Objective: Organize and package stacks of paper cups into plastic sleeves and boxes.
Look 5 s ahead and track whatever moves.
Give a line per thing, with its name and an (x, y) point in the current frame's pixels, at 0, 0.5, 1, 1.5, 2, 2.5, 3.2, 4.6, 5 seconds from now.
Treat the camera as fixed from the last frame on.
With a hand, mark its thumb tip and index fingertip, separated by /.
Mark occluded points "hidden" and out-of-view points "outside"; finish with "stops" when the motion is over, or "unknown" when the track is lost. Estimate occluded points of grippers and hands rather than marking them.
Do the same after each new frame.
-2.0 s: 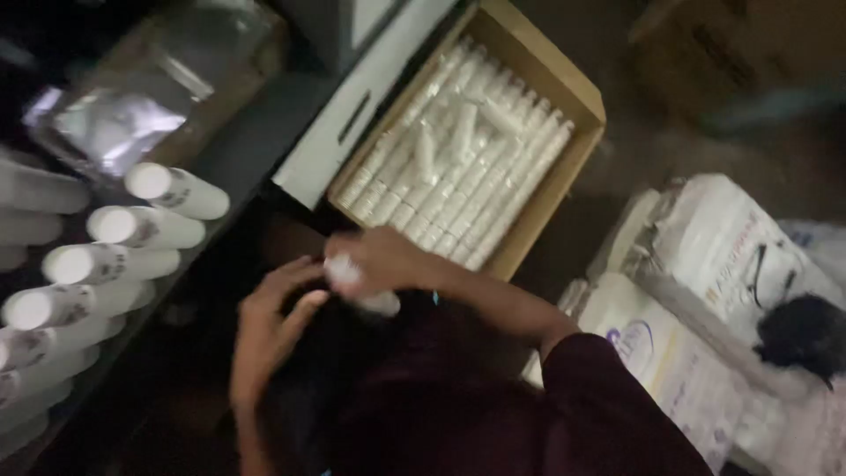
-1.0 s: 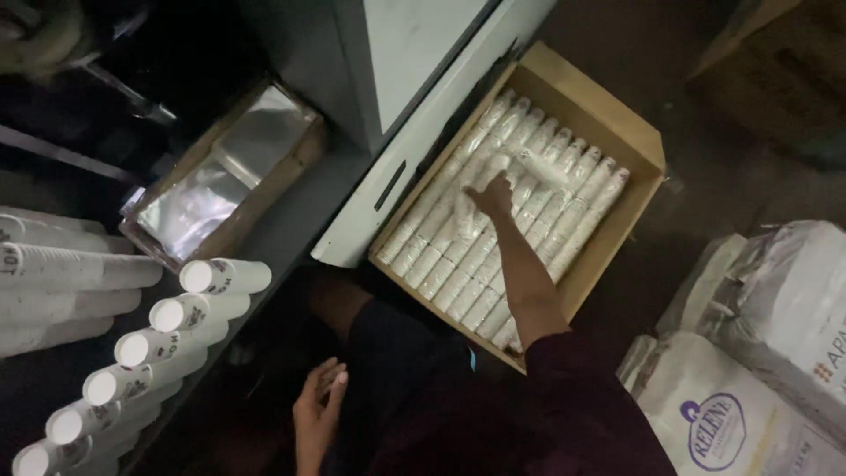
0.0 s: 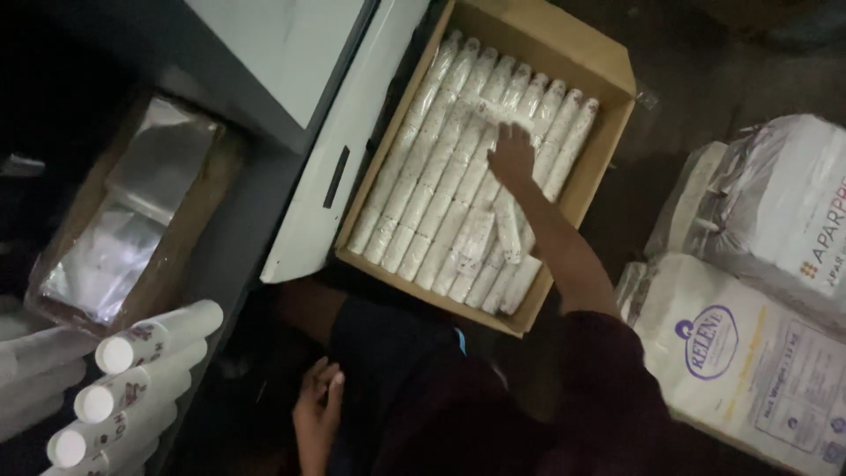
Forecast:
wrapped cup stack: (508, 227) (508, 227) (508, 227) (488, 279) (490, 274) (490, 274) hidden hidden hidden
wrapped cup stack: (504, 116) (467, 229) (495, 229) (470, 268) (473, 266) (473, 266) hidden hidden hidden
clear plastic sleeve: hidden hidden hidden hidden hidden hidden hidden (298, 375) (342, 382)
left hand: (337, 370)/(321, 360) (338, 373)/(323, 361) (342, 362)/(326, 348) (338, 365)/(321, 348) (332, 373)/(315, 358) (321, 380)/(305, 364) (314, 410)/(301, 395) (232, 408)/(268, 413) (293, 386)/(299, 384)
right hand: (490, 154)/(507, 122) (452, 213)/(429, 213) (500, 239)/(504, 228) (448, 248)/(470, 219) (488, 209)/(502, 192) (463, 218)/(461, 200) (197, 224)/(182, 183) (284, 302)/(268, 281) (341, 369)/(352, 360)

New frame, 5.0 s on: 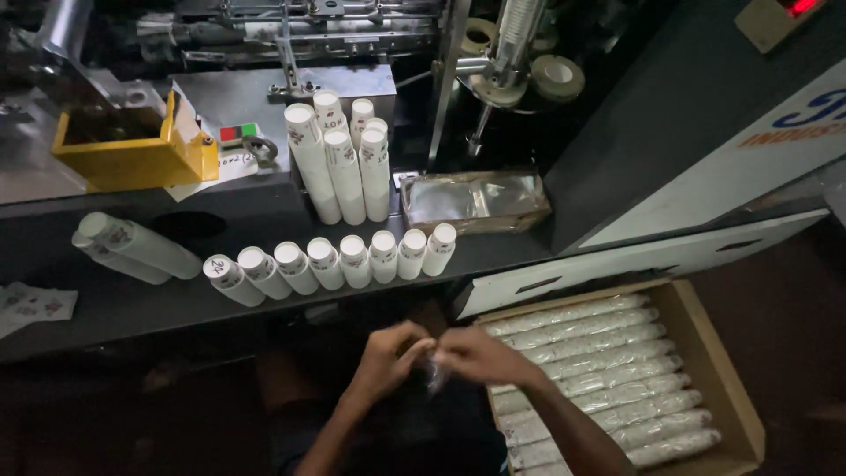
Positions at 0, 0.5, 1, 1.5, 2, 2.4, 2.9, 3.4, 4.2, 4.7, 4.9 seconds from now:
stack of white paper cups: (439, 250) (439, 250) (438, 266) (442, 319) (435, 362) (467, 343) hidden hidden (594, 369) stops
clear plastic sleeve: (434, 368) (458, 267) (437, 275) (435, 322) (426, 362) (465, 344) hidden hidden (594, 369) stops
clear plastic sleeve: hidden hidden hidden hidden hidden hidden (464, 183) (434, 268) (408, 348) (444, 294) (432, 258)
left hand: (421, 334)/(416, 339) (432, 256)/(431, 248) (417, 267)/(413, 265) (402, 292)/(412, 287) (413, 301)/(413, 294) (432, 327)/(429, 315) (409, 332)/(410, 318) (398, 279)/(398, 273) (406, 298)/(399, 314) (407, 259)/(414, 256) (400, 242)/(395, 246)
right hand: (437, 361)/(442, 365) (467, 223)/(456, 229) (450, 267)/(443, 252) (432, 272)/(430, 264) (438, 329)/(430, 314) (477, 355)/(466, 329) (465, 187)/(466, 184) (461, 284)/(450, 269) (414, 345)/(409, 338) (447, 242)/(438, 248) (427, 222)/(420, 220)

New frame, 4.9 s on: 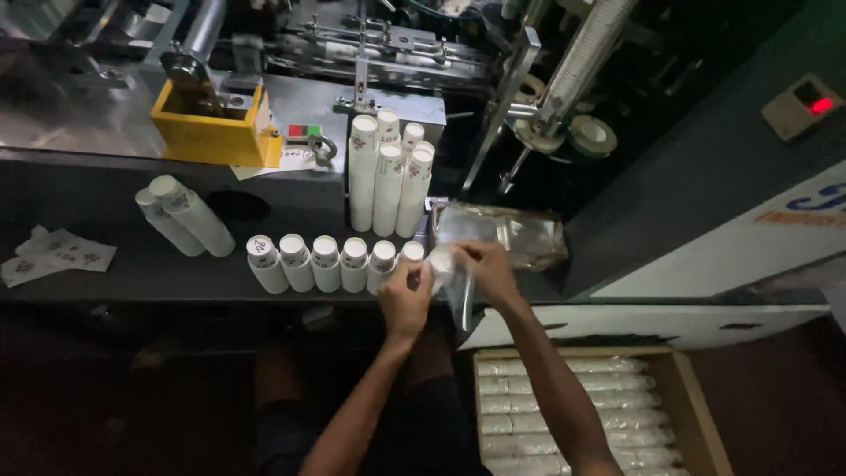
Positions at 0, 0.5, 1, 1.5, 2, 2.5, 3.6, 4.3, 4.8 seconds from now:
stack of white paper cups: (440, 267) (437, 290) (457, 356) (498, 332) hidden hidden hidden hidden hidden
stack of white paper cups: (411, 254) (411, 254) (411, 254) (411, 254) (411, 254) (411, 254) (411, 252) (443, 284) (448, 368)
clear plastic sleeve: (453, 286) (436, 287) (454, 351) (498, 331) hidden hidden hidden hidden hidden
clear plastic sleeve: hidden hidden hidden hidden (503, 237) (450, 316) (428, 263) (442, 284) (444, 363)
left hand: (428, 264)/(421, 268) (417, 296)/(418, 298) (443, 306)/(436, 304) (432, 327)/(429, 319) (413, 331)/(415, 330) (434, 321)/(431, 326) (403, 257)/(402, 254) (402, 291)/(401, 291) (419, 304)/(412, 305)
right hand: (455, 251)/(448, 249) (447, 293)/(443, 286) (450, 316)/(443, 317) (493, 351)/(493, 331) (517, 237)/(509, 237) (466, 321)/(475, 293) (430, 235)/(422, 237) (434, 293)/(431, 287) (435, 334)/(435, 336)

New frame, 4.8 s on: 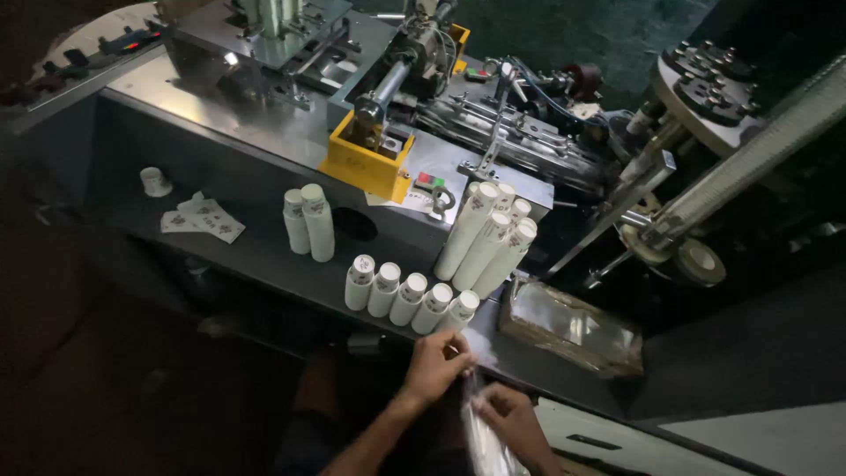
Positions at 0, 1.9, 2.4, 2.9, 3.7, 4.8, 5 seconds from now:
stack of white paper cups: (459, 312) (459, 312) (459, 312) (459, 312) (471, 306) (492, 416) (504, 404)
clear plastic sleeve: hidden (547, 348) (513, 371) (447, 386) (490, 346) (492, 414) (504, 405)
right hand: (484, 396)/(482, 398) (504, 370)/(507, 363) (502, 395)/(512, 371) (458, 409)/(452, 399) (483, 285)/(476, 287) (476, 386)/(480, 368) (494, 411)/(501, 382)

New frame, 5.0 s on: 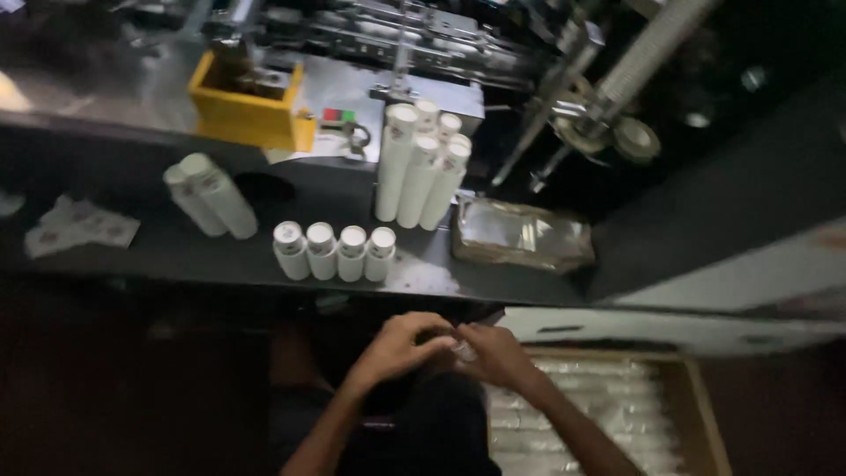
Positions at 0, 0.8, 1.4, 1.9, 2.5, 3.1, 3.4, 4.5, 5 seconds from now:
stack of white paper cups: (379, 254) (379, 254) (379, 254) (379, 254) (392, 261) (451, 362) (442, 365) hidden hidden
clear plastic sleeve: hidden (467, 257) (441, 348) (438, 370) (394, 263) (451, 359) (442, 362) hidden hidden
clear plastic sleeve: hidden hidden hidden hidden hidden hidden hidden (450, 282) (437, 327)
left hand: (451, 349)/(451, 335) (436, 303)/(419, 264) (397, 301)/(396, 326) (417, 330)/(414, 340) (369, 268)/(367, 274) (402, 292)/(419, 296) (425, 307)/(419, 306) (431, 279)/(429, 270) (401, 296)/(402, 320)
right hand: (458, 359)/(459, 329) (492, 262)/(491, 253) (458, 303)/(457, 291) (441, 326)/(437, 337) (405, 266)/(400, 259) (418, 288)/(411, 284) (434, 342)/(434, 320) (477, 292)/(469, 278) (460, 300)/(462, 288)

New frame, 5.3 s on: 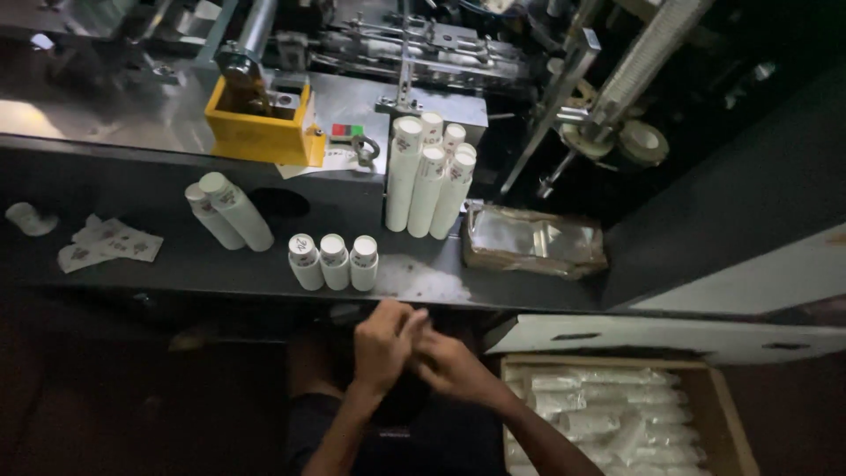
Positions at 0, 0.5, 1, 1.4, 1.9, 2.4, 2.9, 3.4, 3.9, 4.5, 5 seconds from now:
stack of white paper cups: (364, 263) (364, 263) (389, 265) (441, 335) (461, 337) hidden hidden hidden hidden hidden hidden
stack of white paper cups: (334, 262) (334, 262) (334, 262) (334, 262) (334, 262) (334, 262) (334, 262) (334, 262) (334, 262) (341, 256) (373, 263)
clear plastic sleeve: (418, 352) (417, 279) (389, 265) (441, 336) (461, 337) hidden hidden hidden hidden hidden hidden
clear plastic sleeve: hidden hidden hidden hidden hidden (500, 219) (481, 273) (427, 314) (407, 371) (350, 267) (372, 258)
left hand: (423, 314)/(409, 326) (365, 270)/(369, 266) (367, 285)/(361, 289) (373, 283)/(399, 281) (451, 328)/(445, 329) (431, 313)/(437, 315) (442, 292)/(427, 269) (400, 293)/(398, 310) (398, 332)/(396, 336) (321, 257)/(319, 257) (352, 279)/(346, 286)
right hand: (422, 360)/(414, 347) (406, 244)/(394, 255) (392, 280)/(389, 270) (407, 288)/(396, 277) (447, 345)/(450, 319) (507, 218)/(510, 215) (473, 282)/(466, 273) (446, 297)/(449, 287) (418, 352)/(414, 351) (345, 226)/(339, 227) (380, 282)/(379, 271)

